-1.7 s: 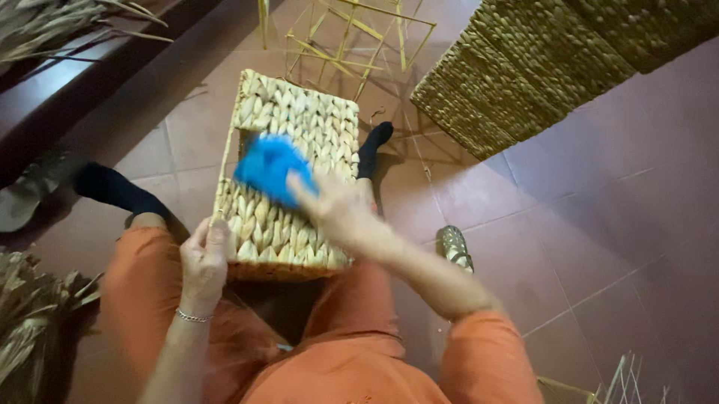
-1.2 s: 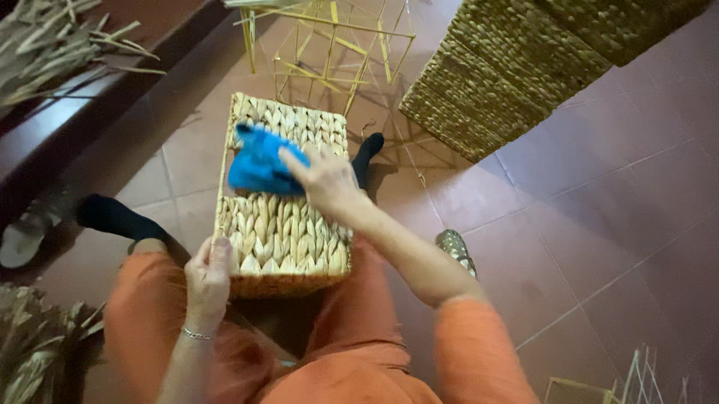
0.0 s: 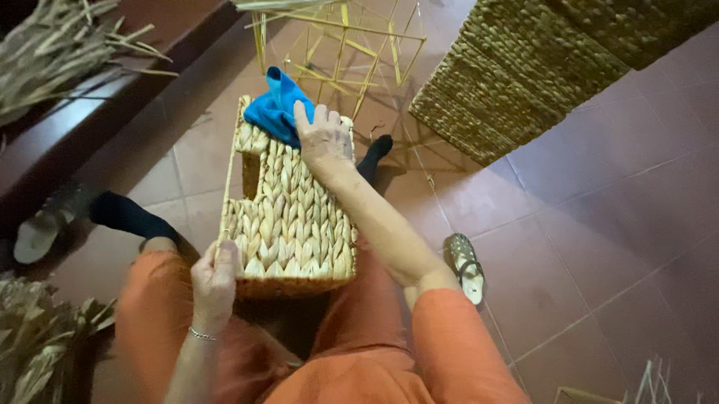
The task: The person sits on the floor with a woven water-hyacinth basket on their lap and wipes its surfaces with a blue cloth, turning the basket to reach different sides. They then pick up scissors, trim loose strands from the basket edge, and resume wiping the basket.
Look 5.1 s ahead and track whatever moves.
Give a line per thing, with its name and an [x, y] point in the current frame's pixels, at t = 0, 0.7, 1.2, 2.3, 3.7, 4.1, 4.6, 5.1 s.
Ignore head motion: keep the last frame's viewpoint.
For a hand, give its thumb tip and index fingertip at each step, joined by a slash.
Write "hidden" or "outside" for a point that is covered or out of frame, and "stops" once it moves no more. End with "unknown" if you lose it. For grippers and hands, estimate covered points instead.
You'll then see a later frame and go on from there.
woven water-hyacinth basket: [290, 195] [272, 194] [288, 184] [279, 179] [294, 194] [302, 186] [312, 189] [316, 195]
blue cloth: [279, 110] [263, 256] [264, 148] [290, 144] [377, 110] [321, 212] [340, 169] [344, 186]
left hand: [226, 245]/[238, 255] [202, 232]/[216, 248] [229, 228]/[244, 236] [244, 214]/[253, 233] [278, 209]/[281, 223] [271, 207]/[271, 225] [274, 209]/[271, 232] [283, 215]/[288, 221]
right hand: [311, 131]/[301, 103] [305, 282]/[280, 257] [306, 164]/[284, 138] [322, 163]/[304, 135] [384, 131]/[389, 108] [353, 252]/[334, 217] [368, 189]/[358, 160] [365, 222]/[356, 194]

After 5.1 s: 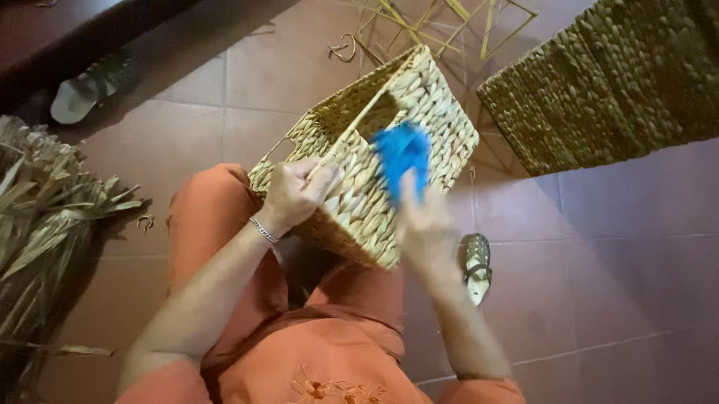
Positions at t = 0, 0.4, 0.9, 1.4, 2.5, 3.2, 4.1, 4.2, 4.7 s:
woven water-hyacinth basket: [371, 159] [371, 161] [375, 180] [318, 200] [335, 148] [326, 162] [325, 152] [329, 150] [316, 158]
blue cloth: [402, 159] [391, 167] [503, 175] [437, 175] [329, 179] [287, 212] [266, 244] [277, 227] [374, 74]
left hand: [331, 169]/[333, 176] [326, 165]/[329, 173] [309, 175]/[317, 176] [264, 144]/[268, 142] [249, 187]/[250, 199] [249, 191]/[243, 205] [244, 179]/[246, 205] [250, 181]/[250, 206] [255, 178]/[255, 198]
right hand: [409, 204]/[413, 171] [416, 199]/[416, 165] [501, 181]/[503, 172] [436, 213]/[444, 180] [342, 212]/[347, 177] [322, 223]/[301, 206] [306, 269]/[280, 245] [312, 245]/[292, 223] [376, 100]/[387, 72]

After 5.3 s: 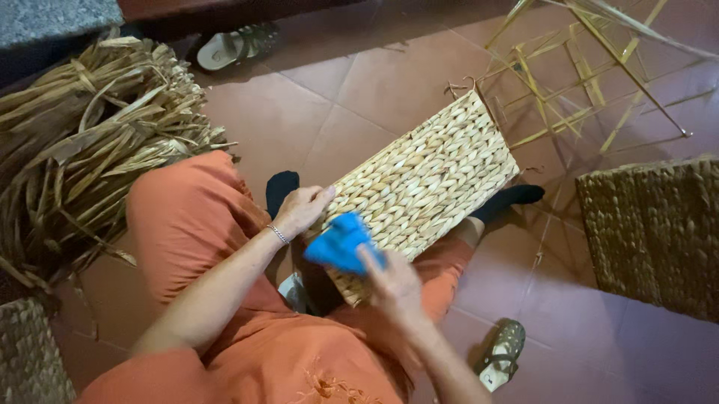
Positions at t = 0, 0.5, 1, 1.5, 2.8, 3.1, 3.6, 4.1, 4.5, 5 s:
woven water-hyacinth basket: [410, 193] [399, 196] [410, 195] [408, 212] [416, 220] [406, 215] [422, 209] [416, 214] stops
blue cloth: [343, 245] [498, 143] [324, 263] [474, 178] [420, 213] [517, 174] [349, 260] [494, 184] [431, 201] [467, 202]
left hand: [333, 189]/[328, 201] [338, 189]/[331, 202] [333, 188]/[323, 205] [338, 205]/[331, 215] [343, 207]/[336, 214] [343, 210]/[343, 214] [344, 203]/[338, 209] [347, 201]/[345, 205] [348, 197]/[338, 205] [343, 207]/[335, 212]
right hand: [376, 278]/[361, 247] [491, 161]/[517, 143] [348, 309]/[338, 270] [474, 199]/[496, 176] [436, 243]/[445, 214] [507, 191]/[540, 175] [363, 300]/[362, 269] [490, 207]/[518, 186] [427, 238]/[438, 207] [477, 231]/[487, 204]

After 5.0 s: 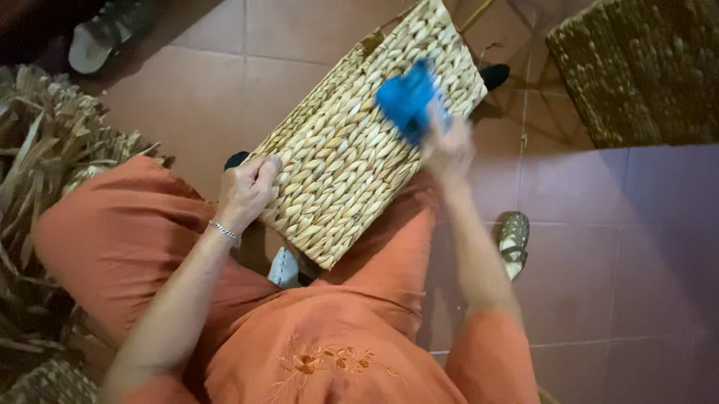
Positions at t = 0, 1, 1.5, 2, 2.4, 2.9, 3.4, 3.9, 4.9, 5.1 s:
woven water-hyacinth basket: [362, 135] [362, 132] [356, 126] [357, 124] [351, 129] [369, 142] [365, 156] [363, 151] [362, 149] [356, 142]
blue cloth: [410, 101] [381, 126] [377, 85] [368, 142] [462, 49] [344, 191] [417, 130] [374, 107] [409, 155] [477, 117]
left hand: [276, 159]/[273, 167] [278, 155]/[278, 163] [277, 139]/[280, 155] [281, 138]/[281, 147] [273, 149]/[282, 150] [271, 163]/[274, 168] [266, 167]/[264, 178] [264, 166]/[263, 178] [259, 170]/[262, 180] [260, 168]/[258, 170]
right hand: [434, 129]/[430, 94] [414, 148]/[402, 116] [381, 129]/[386, 91] [405, 162]/[385, 132] [450, 83]/[471, 59] [382, 212]/[363, 189] [419, 165]/[437, 138] [409, 122]/[398, 95] [428, 177]/[428, 152] [472, 127]/[494, 106]

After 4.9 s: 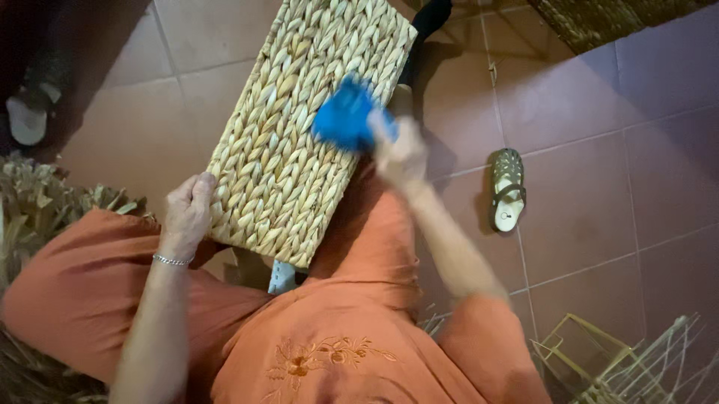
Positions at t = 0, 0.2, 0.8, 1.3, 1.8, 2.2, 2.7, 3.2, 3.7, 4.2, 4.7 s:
woven water-hyacinth basket: [309, 126] [300, 120] [310, 121] [331, 58] [303, 64] [337, 79] [325, 135] [340, 137] [341, 139] [330, 142] [343, 103]
blue cloth: [351, 117] [416, 52] [373, 155] [398, 156] [417, 165] [274, 167] [427, 17] [340, 94] [326, 179] [457, 8] [301, 219]
left hand: [207, 179]/[217, 188] [207, 177]/[211, 180] [304, 2]/[290, 18] [223, 38]/[232, 58] [179, 126]/[198, 98] [230, 129]/[244, 122] [247, 146]/[262, 144] [247, 144]/[262, 137] [263, 142]/[277, 144] [270, 155]/[283, 159] [217, 126]/[236, 129]
right hand: [379, 133]/[368, 107] [414, 65]/[430, 35] [367, 128]/[353, 124] [402, 144]/[398, 130] [421, 176]/[424, 157] [335, 209]/[304, 172] [416, 76]/[446, 28] [382, 130]/[378, 80] [362, 225]/[347, 185] [455, 57]/[488, 11] [356, 258]/[327, 229]

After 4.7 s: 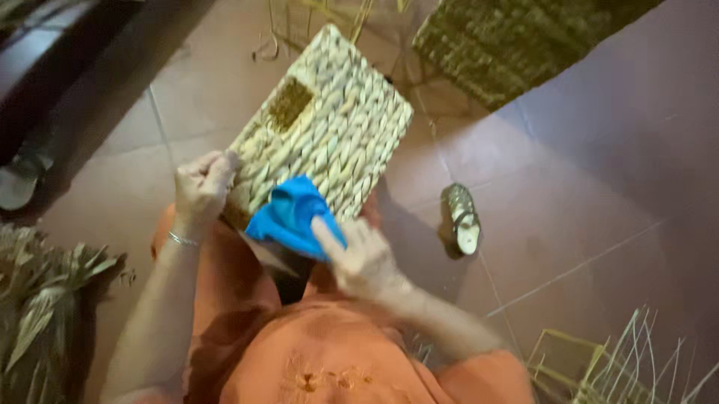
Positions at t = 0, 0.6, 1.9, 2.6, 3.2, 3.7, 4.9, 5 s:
woven water-hyacinth basket: [320, 137] [307, 146] [301, 142] [296, 138] [301, 134] [296, 139] [303, 134] [295, 131]
blue cloth: [294, 219] [312, 135] [379, 53] [356, 85] [276, 197] [367, 87] [301, 173] [339, 122]
left hand: [225, 157]/[238, 161] [210, 145]/[223, 159] [227, 142]/[239, 157] [213, 139]/[225, 142] [206, 142]/[219, 151] [212, 145]/[224, 149] [216, 139]/[216, 156] [209, 131]/[217, 142]
right hand: [341, 252]/[317, 222] [344, 185]/[337, 143] [382, 82]/[395, 52] [371, 117]/[380, 87] [330, 220]/[308, 191] [375, 131]/[386, 92] [352, 202]/[330, 173] [374, 160]/[367, 122]

